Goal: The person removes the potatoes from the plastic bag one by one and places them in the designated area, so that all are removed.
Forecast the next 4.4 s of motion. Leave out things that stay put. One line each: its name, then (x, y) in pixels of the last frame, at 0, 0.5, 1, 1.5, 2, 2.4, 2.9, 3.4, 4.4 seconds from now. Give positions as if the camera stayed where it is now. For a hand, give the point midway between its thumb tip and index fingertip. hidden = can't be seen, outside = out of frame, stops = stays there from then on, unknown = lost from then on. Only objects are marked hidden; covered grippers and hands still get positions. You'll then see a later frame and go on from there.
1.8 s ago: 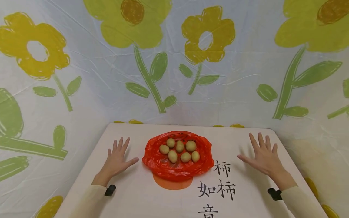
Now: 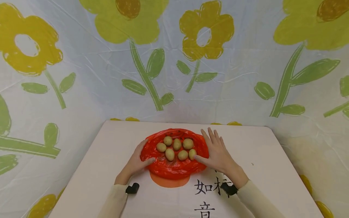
right hand: (199, 144) (190, 144) (183, 145) (177, 145) (174, 140) (172, 139) (168, 136) (167, 138) (167, 141)

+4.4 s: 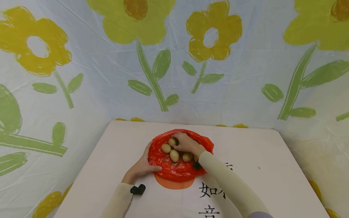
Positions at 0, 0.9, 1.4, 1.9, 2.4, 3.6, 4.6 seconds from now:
small yellow potato: (172, 142) (176, 136) (179, 138) (190, 142) (205, 148) (221, 151) (224, 157)
right hand: (172, 142) (176, 137) (179, 139) (191, 143) (206, 149) (223, 152) (227, 158)

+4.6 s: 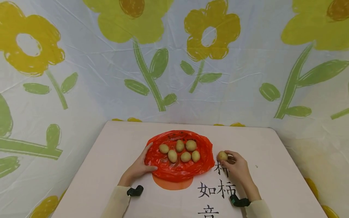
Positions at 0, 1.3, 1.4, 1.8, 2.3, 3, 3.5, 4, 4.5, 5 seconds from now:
right hand: (225, 157) (226, 155) (226, 154) (221, 146) (207, 139) (191, 137) (177, 143) (167, 143) (163, 145) (162, 148)

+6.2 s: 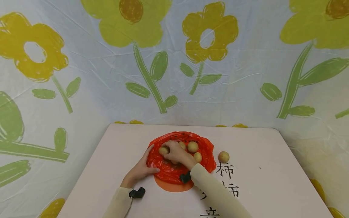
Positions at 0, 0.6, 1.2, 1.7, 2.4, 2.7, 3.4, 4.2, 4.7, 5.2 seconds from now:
small yellow potato: (164, 151) (165, 147) (172, 143) (180, 144) (204, 150) (216, 152) (236, 160) (237, 163) (236, 160) (235, 159)
right hand: (162, 152) (164, 148) (172, 144) (180, 146) (205, 151) (217, 154) (237, 161) (240, 163) (239, 160) (237, 159)

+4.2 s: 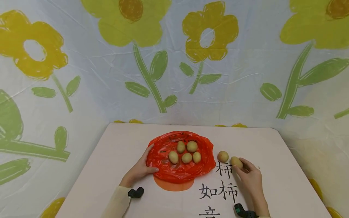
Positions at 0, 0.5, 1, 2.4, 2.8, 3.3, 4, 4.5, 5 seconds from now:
right hand: (239, 163) (238, 159) (237, 159) (237, 157) (238, 155) (231, 149) (211, 144) (196, 142) (185, 142)

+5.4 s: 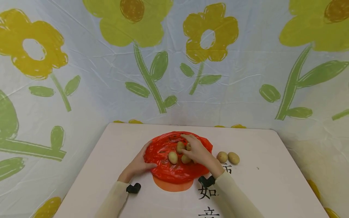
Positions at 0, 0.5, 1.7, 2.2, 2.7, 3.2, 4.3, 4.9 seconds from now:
small yellow potato: (173, 157) (173, 157) (171, 158) (168, 158) (168, 158) (168, 157) (174, 150) (181, 151)
right hand: (181, 144) (174, 142) (168, 157) (163, 157) (166, 159) (167, 158) (172, 152) (180, 151)

